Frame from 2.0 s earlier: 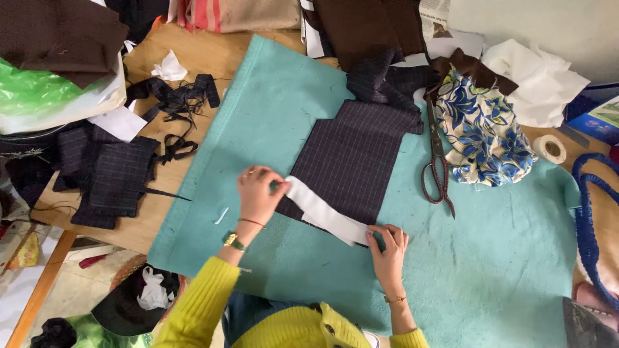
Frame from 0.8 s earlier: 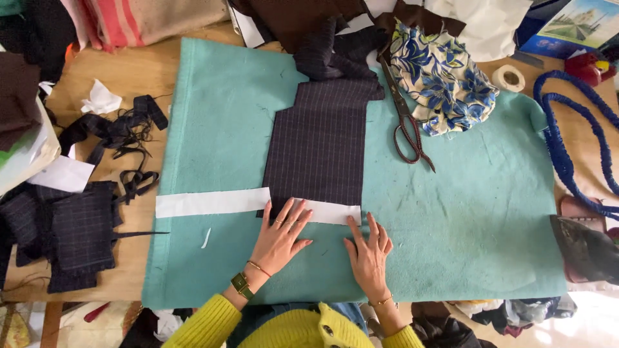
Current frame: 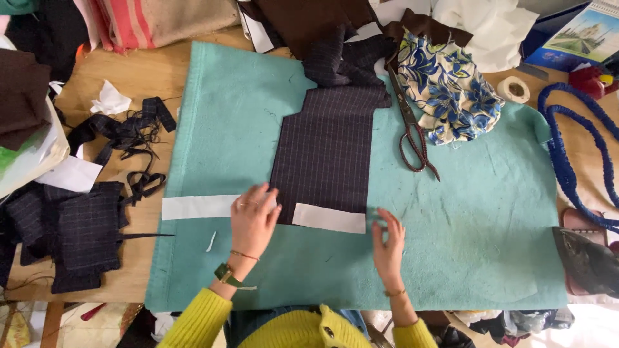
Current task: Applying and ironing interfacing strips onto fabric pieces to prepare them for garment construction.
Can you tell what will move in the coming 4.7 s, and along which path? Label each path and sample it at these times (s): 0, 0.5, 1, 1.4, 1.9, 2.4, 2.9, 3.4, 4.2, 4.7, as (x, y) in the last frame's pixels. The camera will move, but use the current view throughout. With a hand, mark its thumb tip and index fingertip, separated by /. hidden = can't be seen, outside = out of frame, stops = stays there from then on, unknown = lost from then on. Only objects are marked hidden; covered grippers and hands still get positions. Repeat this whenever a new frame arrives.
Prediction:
dark pinstriped fabric piece: (329, 141) (331, 142) (345, 149) (346, 156) (343, 151) (348, 149) (344, 151) stops
short white interfacing strip: (330, 218) (330, 218) (369, 230) (365, 234) (365, 234) (368, 226) stops
left hand: (279, 206)/(276, 190) (282, 190)/(267, 184) (312, 214)/(302, 211) (312, 190)/(302, 189) (311, 152)/(299, 148) (352, 219)/(356, 200) (369, 266)/(369, 228) (356, 255)/(353, 225) (285, 241)/(270, 220) (323, 255)/(319, 241)
right hand: (374, 226)/(376, 211) (362, 201)/(361, 201) (394, 210)/(391, 209) (391, 181)/(394, 176) (375, 146)/(379, 146) (406, 164)/(409, 155) (385, 239)/(381, 223) (391, 242)/(393, 223) (340, 265)/(337, 241) (368, 221)/(356, 211)

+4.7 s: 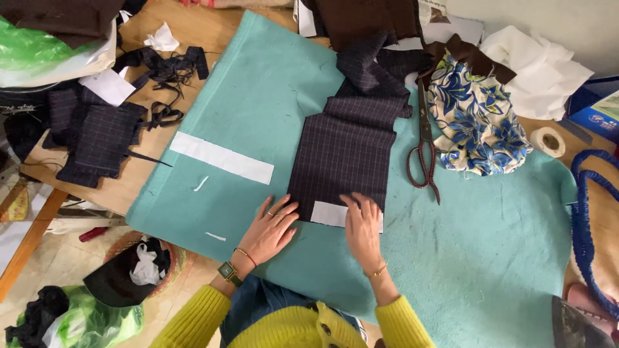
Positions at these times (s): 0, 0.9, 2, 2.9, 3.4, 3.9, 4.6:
long white interfacing strip: (221, 159) (221, 159) (221, 159) (221, 159) (224, 155) (239, 166) (294, 209)
large tailor's scissors: (426, 138) (426, 138) (426, 138) (428, 134) (425, 240) (299, 290) (295, 292)
left hand: (297, 230)/(298, 216) (302, 195)/(309, 192) (324, 234)/(334, 211) (290, 221)/(293, 205) (241, 172)/(246, 165) (278, 183)/(275, 184) (301, 204)/(298, 200)
right hand: (350, 212)/(342, 197) (378, 209)/(363, 200) (395, 231)/(374, 217) (427, 180)/(439, 158) (415, 269)/(435, 246) (281, 324)/(296, 294) (286, 305)/(284, 292)

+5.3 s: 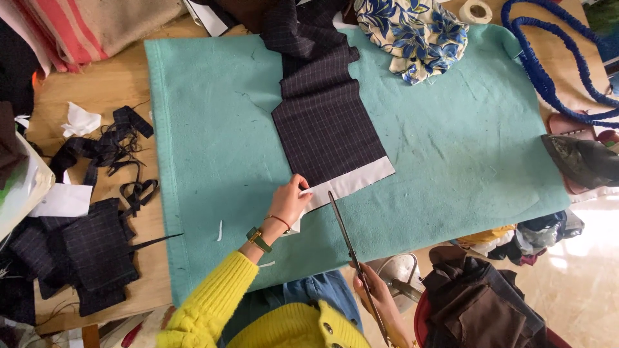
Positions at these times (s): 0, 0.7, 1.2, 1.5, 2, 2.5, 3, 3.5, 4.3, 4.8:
long white interfacing strip: (309, 202) (300, 204) (296, 207) (295, 209) (293, 211) (293, 211) (292, 216) (274, 209) (225, 192) (225, 192)
large tailor's scissors: (357, 265) (354, 260) (341, 284) (328, 272) (323, 262) (325, 261) (324, 257) (328, 263) (422, 187) (435, 133)
left hand: (311, 194)/(305, 189) (296, 200)/(288, 191) (298, 204)/(290, 193) (297, 204)/(290, 192) (296, 205)/(290, 192) (294, 204)/(291, 191) (296, 204)/(291, 191) (267, 189)/(271, 176) (329, 222)/(318, 187) (331, 227)/(317, 195)
right hand: (353, 278)/(346, 264) (352, 272)/(341, 267) (354, 297)/(332, 291) (342, 316)/(334, 283) (326, 270)/(310, 270) (330, 268)/(315, 267) (326, 265)/(314, 265) (335, 274)/(319, 267) (417, 197)/(416, 187) (432, 158)/(442, 137)

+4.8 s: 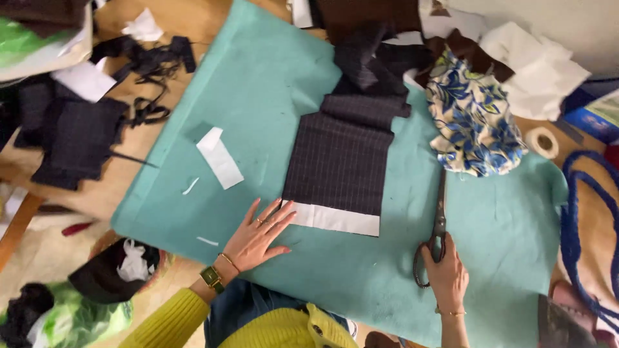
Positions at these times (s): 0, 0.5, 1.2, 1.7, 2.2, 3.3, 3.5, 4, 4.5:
large tailor's scissors: (440, 227) (442, 225) (462, 212) stops
blue floral cloth: (472, 118) (472, 118) (472, 118) (472, 118) (483, 116) outside outside (355, 334) (325, 326)
left hand: (291, 249)/(297, 212) (290, 245)/(288, 210) (293, 253)/(293, 216) (303, 260)/(308, 225) (300, 255)/(302, 220) outside outside (327, 326)/(327, 320) (234, 308)/(226, 299)
right hand: (424, 248)/(445, 235) (426, 242)/(449, 229) (394, 234)/(411, 221) (430, 239)/(445, 223) (464, 170)/(479, 160) outside outside (392, 329)/(387, 314) outside

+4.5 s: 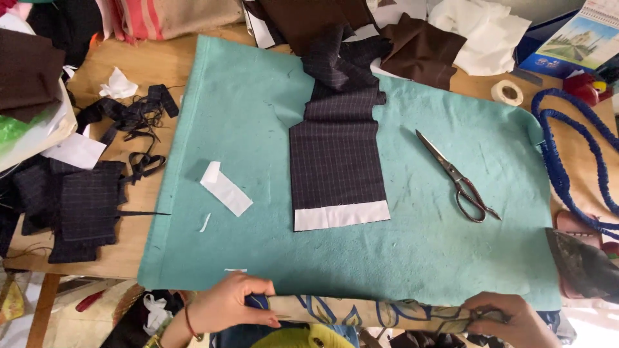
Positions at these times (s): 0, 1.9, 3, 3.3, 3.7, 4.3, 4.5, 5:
long white interfacing strip: (226, 190) (226, 190) (226, 190) (226, 190) (227, 186) (190, 155) stops
blue floral cloth: (368, 312) (337, 250) (330, 256) stops
steam iron with red handle: (586, 265) (586, 265) (353, 207) (354, 210) (355, 213) (359, 214) stops
left hand: (280, 320)/(270, 315) (326, 250)/(314, 222) (314, 242)/(301, 225) (296, 240)/(289, 228) (217, 182)/(194, 169) (257, 197)/(250, 190) (298, 237)/(297, 227) (299, 239)/(295, 226)
right hand: (470, 322)/(462, 310) (594, 230)/(596, 235) (355, 233)/(378, 223) (357, 232)/(375, 219) (358, 233)/(375, 219) (361, 236)/(379, 223) (360, 237)/(379, 226) (357, 235)/(374, 216)

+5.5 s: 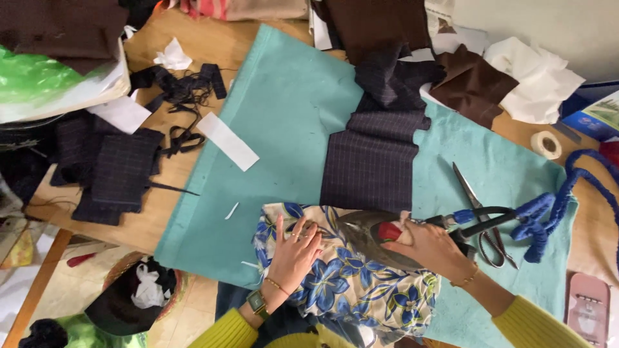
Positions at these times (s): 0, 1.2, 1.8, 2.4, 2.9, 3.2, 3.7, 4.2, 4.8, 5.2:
steam iron with red handle: (395, 235) (347, 239) (358, 244) stops
crumpled white cloth: (531, 79) (531, 79) (531, 79) (531, 79) (531, 79) (531, 79) (531, 79) (531, 79) (544, 78) outside
left hand: (321, 249)/(319, 234) (277, 250)/(281, 243) (342, 326)/(347, 320) outside outside outside (400, 340)/(404, 335) (458, 282)/(469, 253) (439, 257)/(441, 249) (452, 279)/(455, 253)
right hand: (387, 248)/(405, 239) (337, 248)/(360, 242) (387, 273)/(392, 248) outside outside (427, 317)/(437, 308) (514, 291)/(525, 286) (535, 167)/(540, 158) (544, 87)/(547, 87) outside

